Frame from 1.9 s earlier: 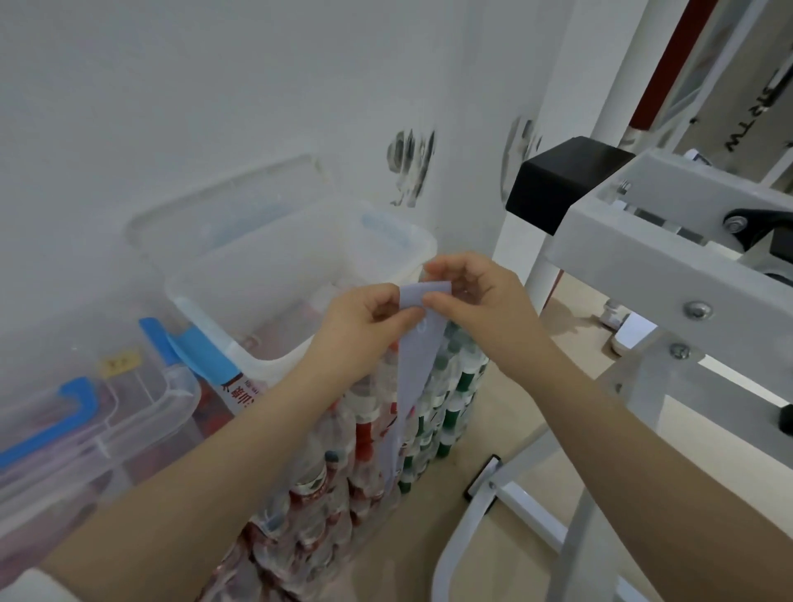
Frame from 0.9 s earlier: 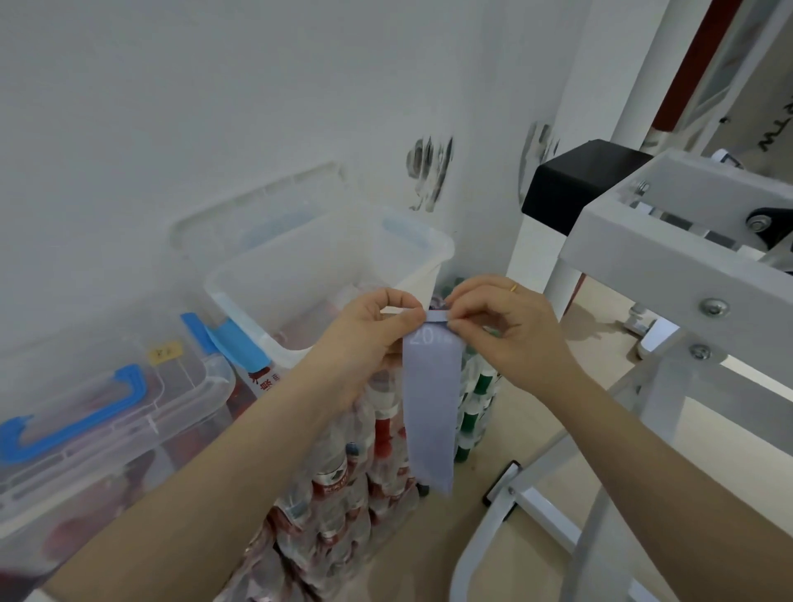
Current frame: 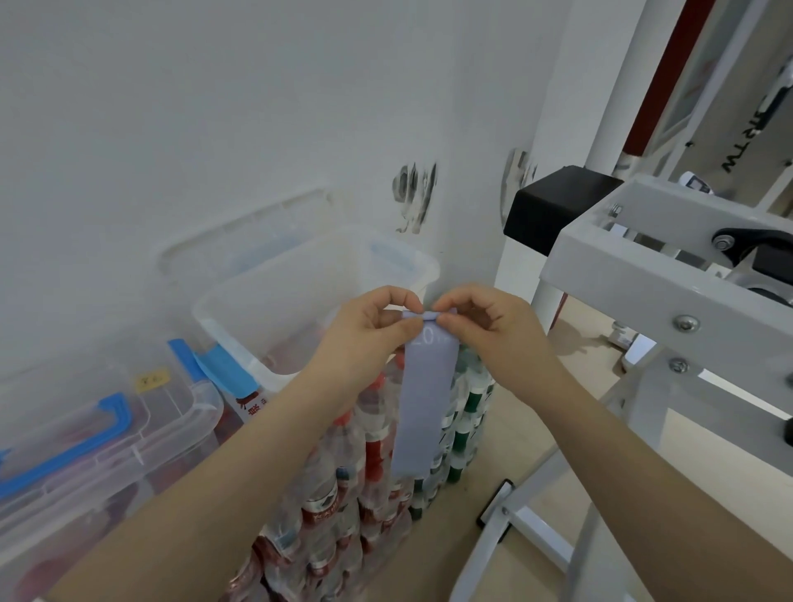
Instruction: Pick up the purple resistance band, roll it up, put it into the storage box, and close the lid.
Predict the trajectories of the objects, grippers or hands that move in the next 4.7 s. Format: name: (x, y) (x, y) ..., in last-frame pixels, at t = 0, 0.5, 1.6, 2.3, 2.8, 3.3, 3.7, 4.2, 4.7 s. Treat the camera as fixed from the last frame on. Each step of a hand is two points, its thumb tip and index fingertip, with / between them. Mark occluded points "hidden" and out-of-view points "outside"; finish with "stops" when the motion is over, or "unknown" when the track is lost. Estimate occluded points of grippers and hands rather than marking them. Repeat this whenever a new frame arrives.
purple resistance band: (426, 382) (428, 382) (428, 372) (432, 368) (432, 363) (437, 351) (431, 363) (434, 343) (428, 334)
left hand: (415, 320)/(424, 318) (424, 313)/(424, 310) (418, 317)/(416, 308) (420, 330)/(420, 316) (420, 320)/(428, 335) (424, 329)/(415, 308) (420, 320)/(420, 330) (419, 316)/(415, 299) (428, 340)/(423, 325)
right hand: (439, 313)/(430, 312) (437, 308)/(431, 315) (430, 314)/(424, 313) (435, 320)/(430, 323) (434, 330)/(429, 315) (434, 319)/(436, 309) (427, 344)/(427, 318) (431, 323)/(422, 319) (427, 325)/(427, 309)

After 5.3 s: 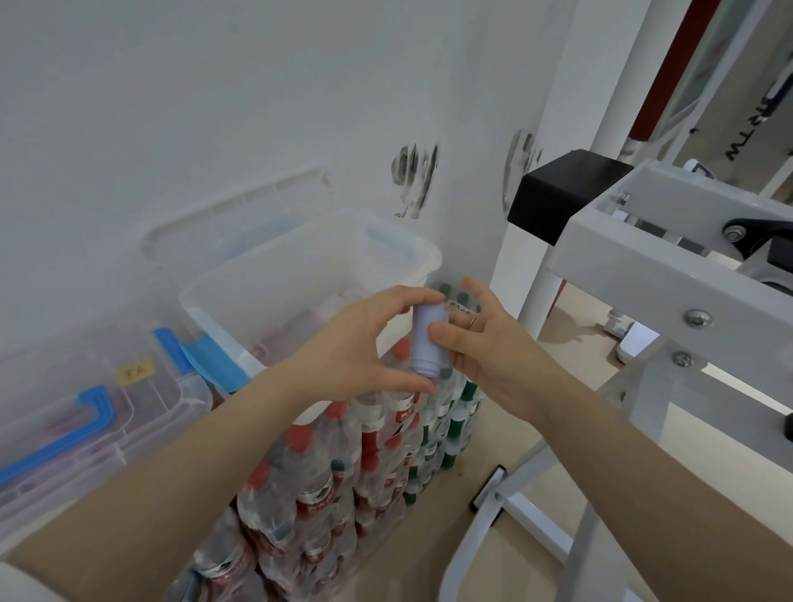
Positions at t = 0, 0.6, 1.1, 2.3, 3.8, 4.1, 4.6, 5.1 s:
purple resistance band: (429, 339) (421, 321) (350, 300) (325, 331) hidden hidden hidden hidden
white box lid with blue handle: (240, 230) (240, 230) (240, 230) (240, 230) (342, 279) (334, 279) (327, 267) (331, 276)
translucent white storage box: (309, 299) (309, 299) (309, 299) (309, 299) (309, 299) (309, 299) (309, 299) (347, 308)
left hand: (442, 390)/(453, 297) (433, 345)/(426, 285) (339, 299)/(337, 285) (247, 317)/(237, 320) (305, 384)/(292, 335) (301, 371)/(282, 343) (386, 277)/(370, 241) (411, 299)/(411, 249)
right hand: (427, 330)/(449, 280) (415, 323)/(417, 305) (351, 307)/(338, 279) (273, 187)/(242, 177) (383, 337)/(355, 297) (386, 304)/(359, 295) (425, 213)/(428, 204) (398, 234)/(399, 231)

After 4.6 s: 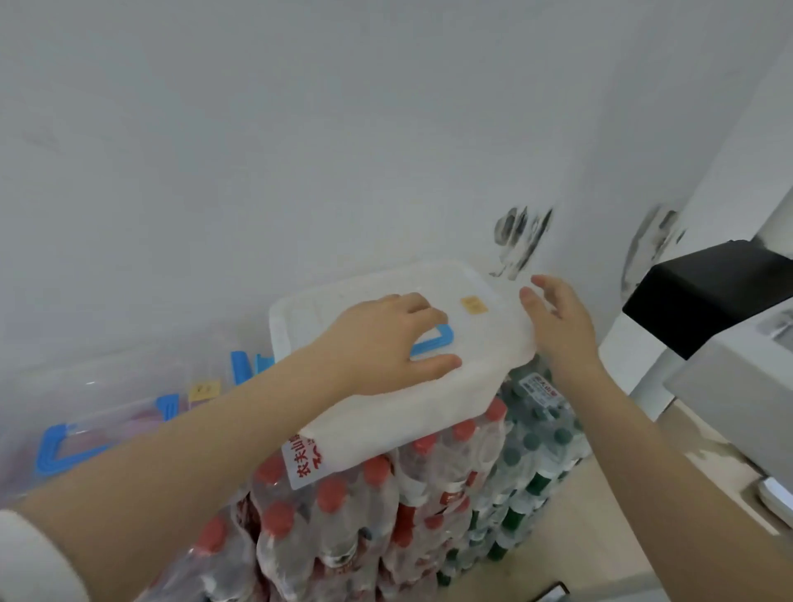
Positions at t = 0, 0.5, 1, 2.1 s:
translucent white storage box: (399, 382) (407, 375) (401, 375) (416, 366)
left hand: (459, 355)/(453, 307) (484, 379)/(498, 322) (469, 350)/(456, 321) (330, 338)/(309, 337)
right hand: (523, 286)/(529, 275) (488, 299)/(490, 295) (479, 285)/(475, 267) (335, 418)/(334, 357)

